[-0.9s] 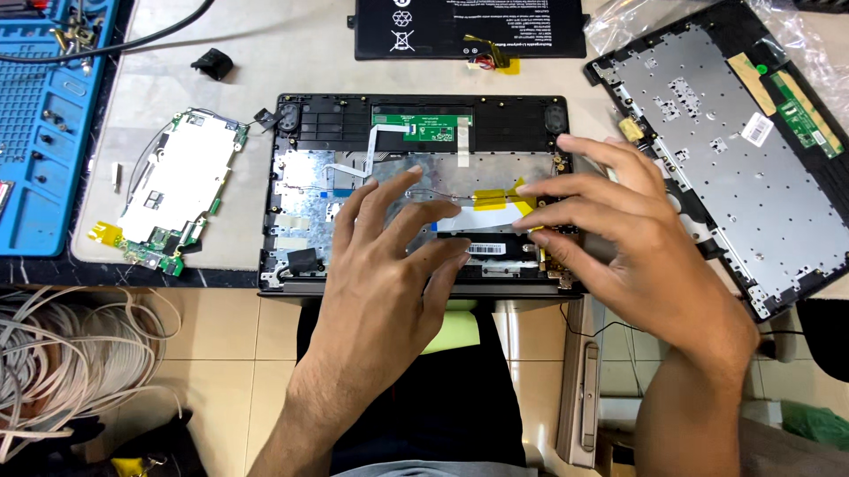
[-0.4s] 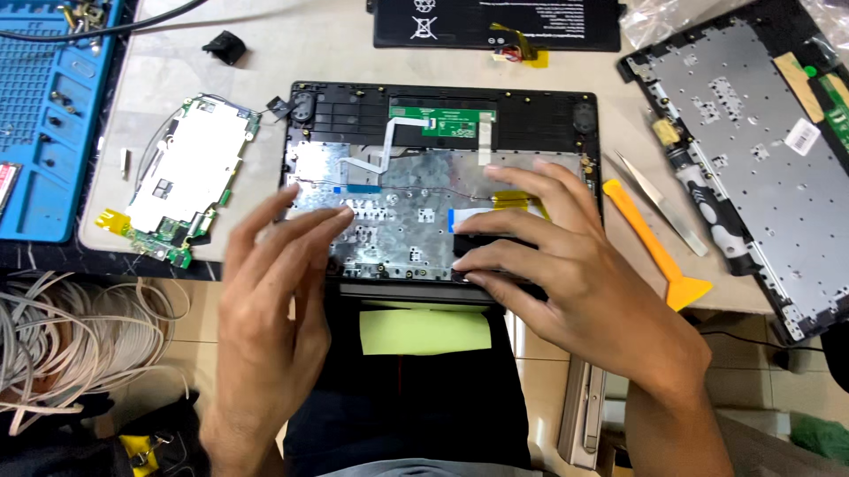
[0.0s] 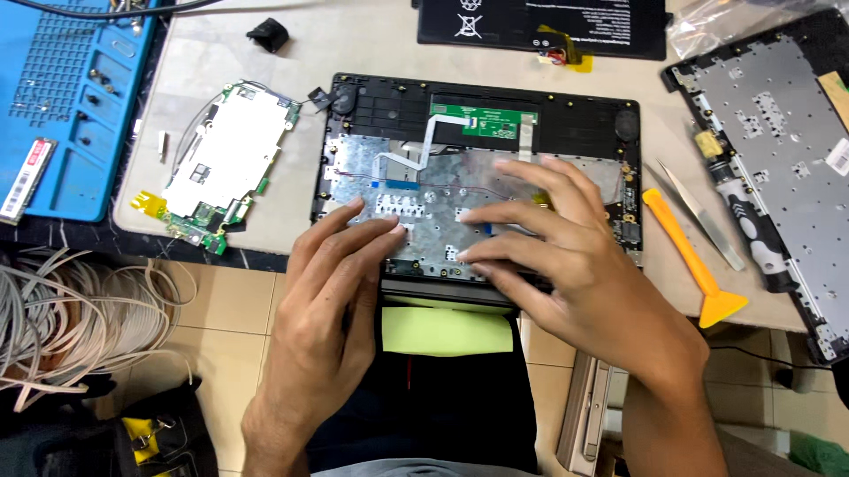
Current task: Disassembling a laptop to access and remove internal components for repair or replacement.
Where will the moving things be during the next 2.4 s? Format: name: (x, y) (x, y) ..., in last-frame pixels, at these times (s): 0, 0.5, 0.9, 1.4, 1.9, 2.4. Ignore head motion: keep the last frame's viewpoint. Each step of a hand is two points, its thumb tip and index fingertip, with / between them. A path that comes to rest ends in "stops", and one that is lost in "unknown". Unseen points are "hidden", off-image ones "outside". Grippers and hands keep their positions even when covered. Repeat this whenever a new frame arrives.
left hand: (374, 266)/(402, 233) (376, 278)/(402, 235) (483, 285)/(496, 257) (531, 265)/(533, 250) (539, 262)/(541, 260) (578, 273)/(580, 242)
right hand: (475, 271)/(463, 258) (513, 261)/(513, 255) (542, 264)/(540, 255) (613, 251)/(605, 231) (612, 221)/(606, 204) (648, 215)/(619, 196)

